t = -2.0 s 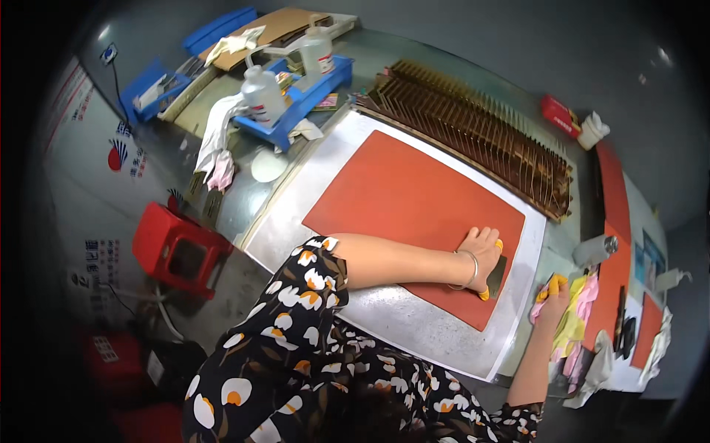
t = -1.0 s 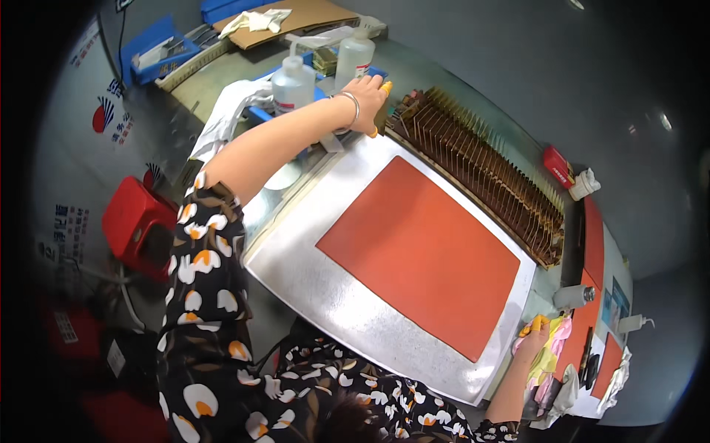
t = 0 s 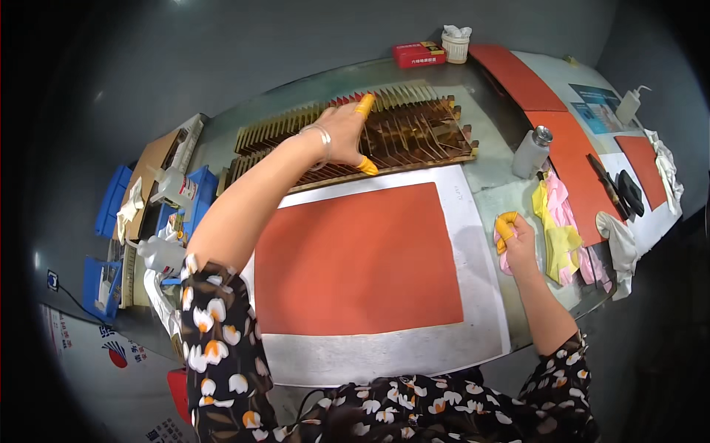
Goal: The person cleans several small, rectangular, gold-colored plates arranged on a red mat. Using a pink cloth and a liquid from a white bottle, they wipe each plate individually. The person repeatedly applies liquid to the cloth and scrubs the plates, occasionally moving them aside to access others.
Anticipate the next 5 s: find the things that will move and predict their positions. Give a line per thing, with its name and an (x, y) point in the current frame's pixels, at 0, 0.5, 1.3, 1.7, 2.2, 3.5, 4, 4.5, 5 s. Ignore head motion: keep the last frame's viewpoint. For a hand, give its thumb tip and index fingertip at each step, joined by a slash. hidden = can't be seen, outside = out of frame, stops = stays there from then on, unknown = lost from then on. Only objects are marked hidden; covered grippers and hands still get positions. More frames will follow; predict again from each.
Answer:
pink wiping cloth: (503, 248) (497, 245) (503, 246) (505, 251) (506, 248) (494, 258) (302, 326) (214, 271) (185, 234)
rectangular gold plate: hidden hidden hidden hidden hidden (265, 285) (235, 314) stops
rectangular gold plate: hidden hidden hidden (398, 263) (372, 272) stops
rectangular gold plate: hidden hidden (374, 161) (426, 262) stops
left hand: (364, 167)/(360, 104) (358, 170)/(355, 133) (354, 193)/(358, 129) (401, 298)/(395, 222) (346, 311)/(326, 241) (275, 306)/(250, 257) (287, 326)/(249, 293) (191, 286)/(168, 277) (187, 254)/(168, 258)
right hand: (497, 221)/(497, 222) (490, 223)/(489, 228) (491, 220)/(490, 222) (496, 219)/(494, 222) (503, 218)/(499, 219) (485, 225)/(479, 232) (270, 298)/(267, 301) (183, 252)/(184, 255) (157, 209)/(150, 210)

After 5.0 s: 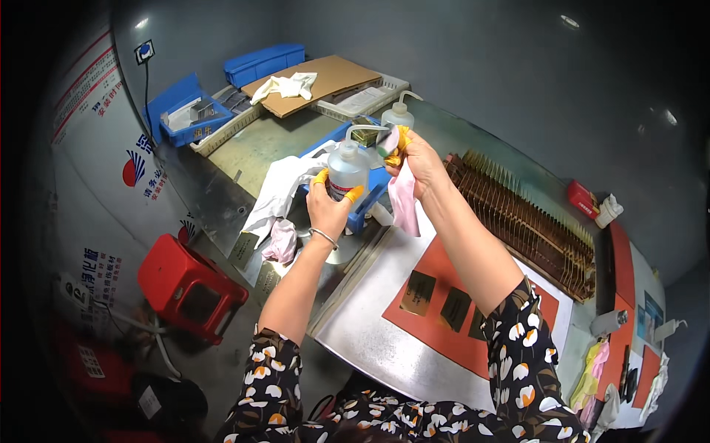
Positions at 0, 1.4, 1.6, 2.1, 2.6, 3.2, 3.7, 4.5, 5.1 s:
pink wiping cloth: (399, 183) (430, 191) (464, 230) (464, 289) (414, 289) (419, 315) (482, 293) (493, 293) (465, 304)
left hand: (358, 190)/(329, 172) (350, 195)/(325, 174) (375, 307)/(372, 275) (395, 344)/(393, 309) (393, 343)/(394, 310) (391, 343)/(393, 310) (375, 337)/(384, 309) stops
right hand: (393, 135)/(386, 128) (414, 142)/(408, 150) (456, 223)/(456, 227) (413, 287)/(416, 283) (416, 281)/(419, 279) (427, 304)/(428, 301) (476, 296)/(478, 292) (451, 308)/(451, 303) (464, 306)/(464, 303)

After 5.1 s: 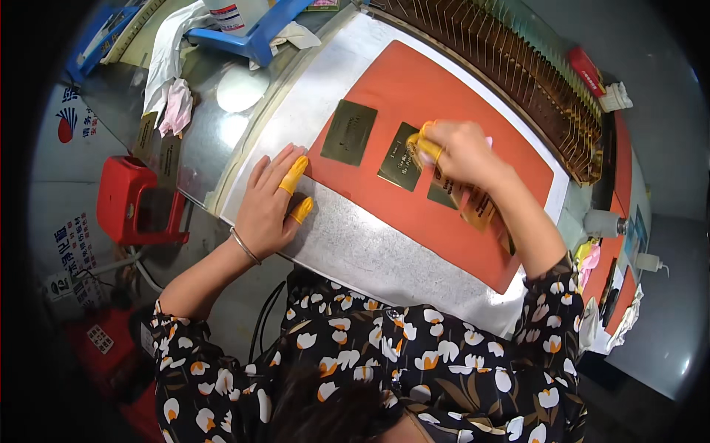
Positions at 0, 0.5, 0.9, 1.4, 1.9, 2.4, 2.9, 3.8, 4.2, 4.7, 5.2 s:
pink wiping cloth: (426, 154) (457, 178) (441, 179) (439, 158) (461, 164) (511, 167) (529, 221) (522, 210) (486, 185) (546, 218) (463, 104)
left hand: (296, 201)/(304, 159) (296, 202)/(303, 162) (284, 202)/(301, 160) (287, 199)/(299, 158) (285, 201)/(299, 159) (287, 197)/(301, 156) (284, 196)/(298, 157) (283, 197)/(295, 158) (284, 196)/(297, 155) (287, 194)/(299, 156) (237, 72)/(193, 47)
right hand: (424, 156)/(424, 151) (419, 207)/(422, 206) (444, 170)/(447, 164) (436, 156)/(437, 154) (454, 168)/(457, 165) (436, 165)/(442, 161) (478, 189)/(481, 187) (466, 187)/(469, 185) (481, 188)/(486, 185) (482, 204)/(486, 201) (456, 38)/(439, 41)

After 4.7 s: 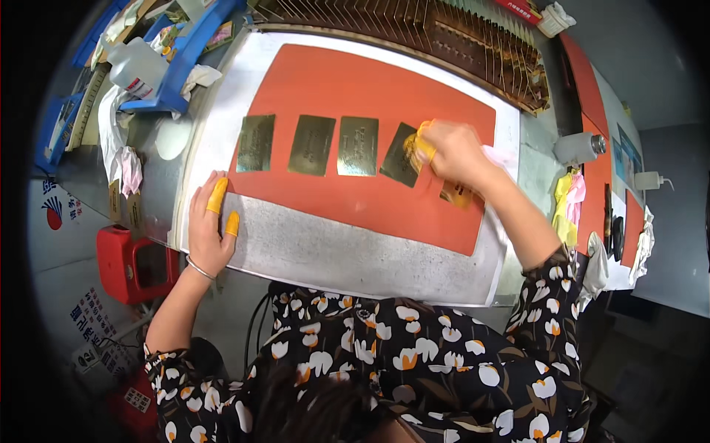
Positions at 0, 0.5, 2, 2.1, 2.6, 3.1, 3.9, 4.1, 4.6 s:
pink wiping cloth: (494, 158) (314, 76) (166, 31) (166, 30) (460, 106) (512, 165) (512, 169) (519, 164) (409, 132)
left hand: (227, 215)/(224, 179) (155, 130)/(120, 123) (160, 74)/(141, 80) (159, 76)/(141, 80) (156, 129)/(134, 113) (293, 224)/(280, 184) (286, 227)/(280, 190) (290, 227)/(286, 191) (368, 229)/(372, 186)
right hand: (416, 165)/(419, 162) (287, 23)/(274, 34) (150, 4)/(135, 10) (151, 3)/(135, 10) (430, 76)/(430, 88) (451, 164)/(454, 161) (463, 188)/(462, 183) (457, 190)/(459, 187) (406, 140)/(411, 134)

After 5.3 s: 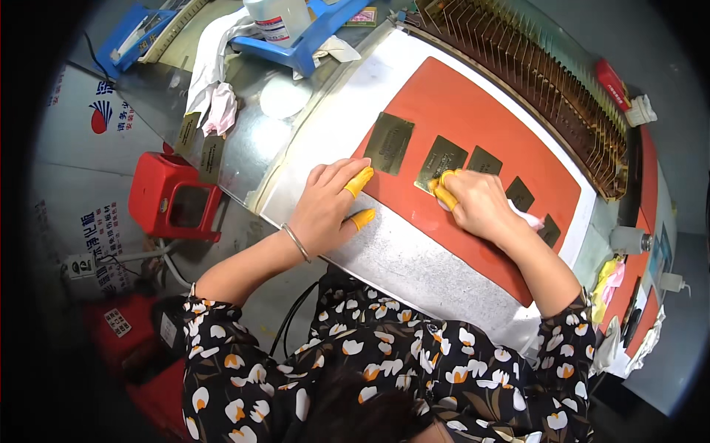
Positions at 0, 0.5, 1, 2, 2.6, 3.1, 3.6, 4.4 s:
pink wiping cloth: (521, 216) (434, 168) (539, 335) (548, 322) (542, 324) stops
rectangular gold plate: (388, 144) (358, 189) hidden hidden hidden hidden hidden hidden
rectangular gold plate: (518, 196) (518, 196) (518, 196) (518, 196) (518, 196) (512, 201) (507, 206) (521, 222)
rectangular gold plate: (548, 231) (548, 231) (548, 231) (539, 237) (531, 246) (543, 235) stops
left hand: (367, 215)/(373, 175) (334, 172)/(336, 133) (535, 233)/(557, 176) (528, 255)/(559, 210) (520, 265)/(542, 225) (509, 241)/(551, 188) (480, 228)/(520, 181) (507, 236)/(541, 201)
right hand: (452, 189)/(456, 182) (371, 191)/(373, 181) (559, 305)/(557, 304) (567, 294)/(564, 293) (562, 300)/(560, 299) stops

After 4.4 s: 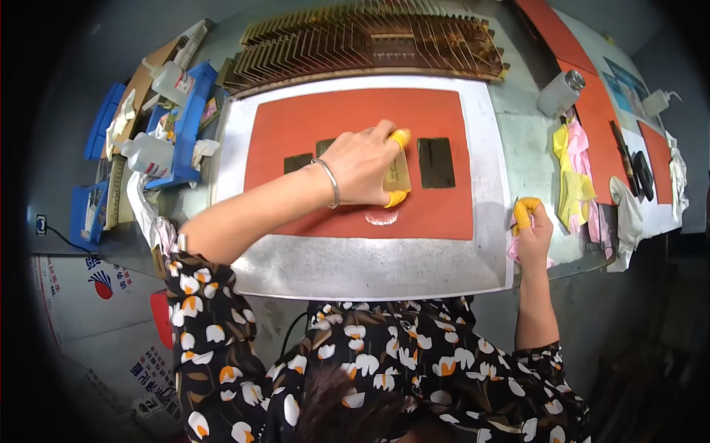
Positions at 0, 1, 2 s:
rectangular gold plate: (325, 148) (341, 154) (334, 163)
rectangular gold plate: (396, 169) (390, 154) (390, 154)
left hand: (393, 191)/(405, 137) (340, 185)/(342, 132) (293, 200)/(274, 142)

